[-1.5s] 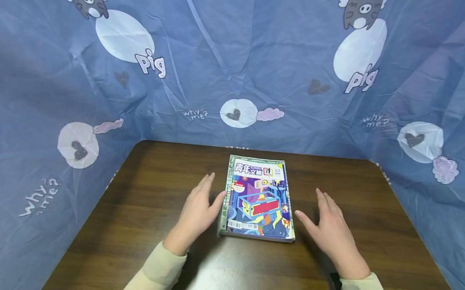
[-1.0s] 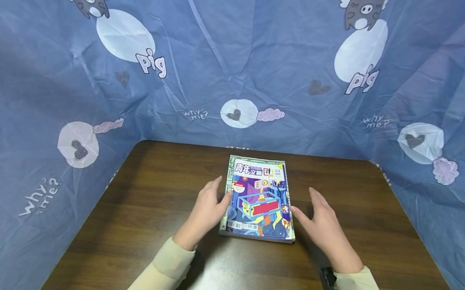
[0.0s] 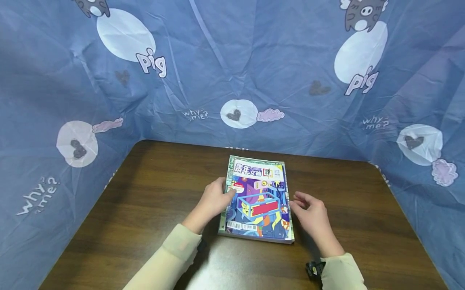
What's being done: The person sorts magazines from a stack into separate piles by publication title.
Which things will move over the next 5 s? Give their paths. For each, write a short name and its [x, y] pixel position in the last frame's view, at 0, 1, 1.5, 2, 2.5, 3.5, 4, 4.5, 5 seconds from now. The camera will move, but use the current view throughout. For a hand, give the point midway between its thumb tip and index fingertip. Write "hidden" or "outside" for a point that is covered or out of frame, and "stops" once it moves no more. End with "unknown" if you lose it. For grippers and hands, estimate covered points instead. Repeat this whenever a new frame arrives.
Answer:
purple illustrated magazine: [258, 199] [258, 199] [259, 200] [260, 200] [259, 200] [261, 194] [265, 195] [280, 197] [298, 198]
left hand: [228, 182] [229, 181] [233, 189] [235, 197] [234, 198] [235, 196] [239, 196] [252, 196] [269, 198]
right hand: [288, 194] [284, 194] [283, 195] [283, 195] [282, 195] [280, 198] [285, 203] [297, 204] [313, 204]

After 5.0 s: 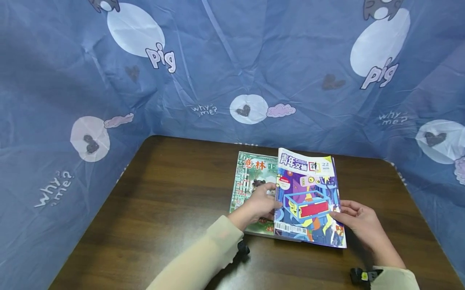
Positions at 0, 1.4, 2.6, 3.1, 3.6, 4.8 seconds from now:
purple illustrated magazine: [309, 197] [353, 203] [359, 193] [355, 193] stops
left hand: [278, 196] [318, 199] unknown
right hand: [325, 203] [370, 208] [374, 198] [369, 196] [369, 197] [367, 185]

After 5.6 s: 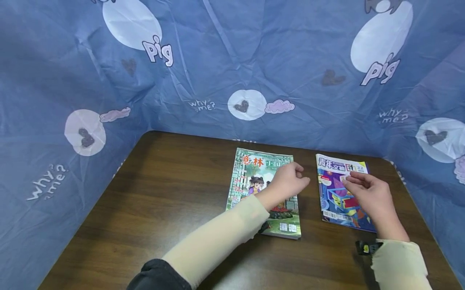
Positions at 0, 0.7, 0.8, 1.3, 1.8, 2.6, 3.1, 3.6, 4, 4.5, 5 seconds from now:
left hand: [300, 173] [266, 174] [261, 175] [235, 173] [227, 177] [227, 177] [229, 177] [232, 180] stops
right hand: [338, 174] [316, 179] [313, 180] [307, 183] [302, 185] [297, 186] [293, 186] [290, 189] [287, 190] stops

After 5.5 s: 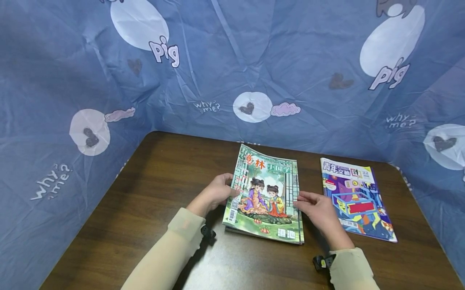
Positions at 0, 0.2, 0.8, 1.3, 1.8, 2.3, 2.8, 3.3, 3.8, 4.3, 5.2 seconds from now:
green magazine with two cartoon girls: [265, 192] [265, 191] [268, 186] [267, 186] [261, 186] [255, 184] [244, 182] [230, 180] [217, 177] [204, 174] [187, 175]
left hand: [237, 185] [237, 183] [239, 180] [237, 181] [232, 180] [226, 178] [216, 178] [204, 176] [191, 173] [181, 171] [166, 172]
right hand: [290, 194] [290, 194] [291, 194] [289, 192] [285, 191] [280, 188] [270, 186] [256, 182] [242, 178] [230, 174] [212, 179]

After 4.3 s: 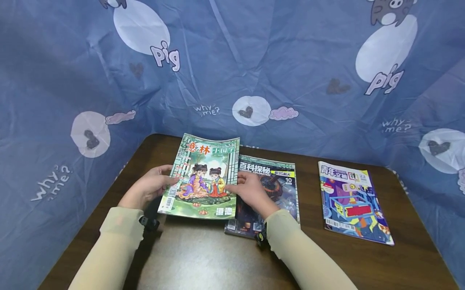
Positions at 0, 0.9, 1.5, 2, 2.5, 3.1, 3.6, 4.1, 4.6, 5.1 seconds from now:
green magazine with two cartoon girls: [203, 176] [187, 177] [182, 178] stops
left hand: [180, 173] [165, 174] [161, 174] [160, 174] [159, 176] [154, 179] [156, 177] [172, 173] [190, 172] [207, 171]
right hand: [229, 176] [211, 181] [206, 182] [206, 181] [206, 181] [208, 185] [210, 182] [216, 177] [230, 174] [258, 174]

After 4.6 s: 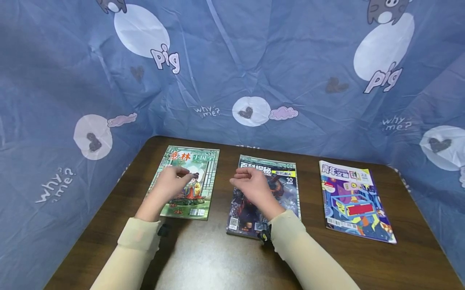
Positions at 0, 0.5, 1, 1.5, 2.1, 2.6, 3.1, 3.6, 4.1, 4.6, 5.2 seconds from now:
left hand: [191, 172] [208, 172] [218, 178] [218, 182] [221, 185] [224, 180] [230, 172] [233, 169] [234, 167] [238, 167] [241, 168]
right hand: [231, 174] [258, 174] [281, 182] [297, 192] [301, 195] [299, 200] [297, 206] [294, 212] stops

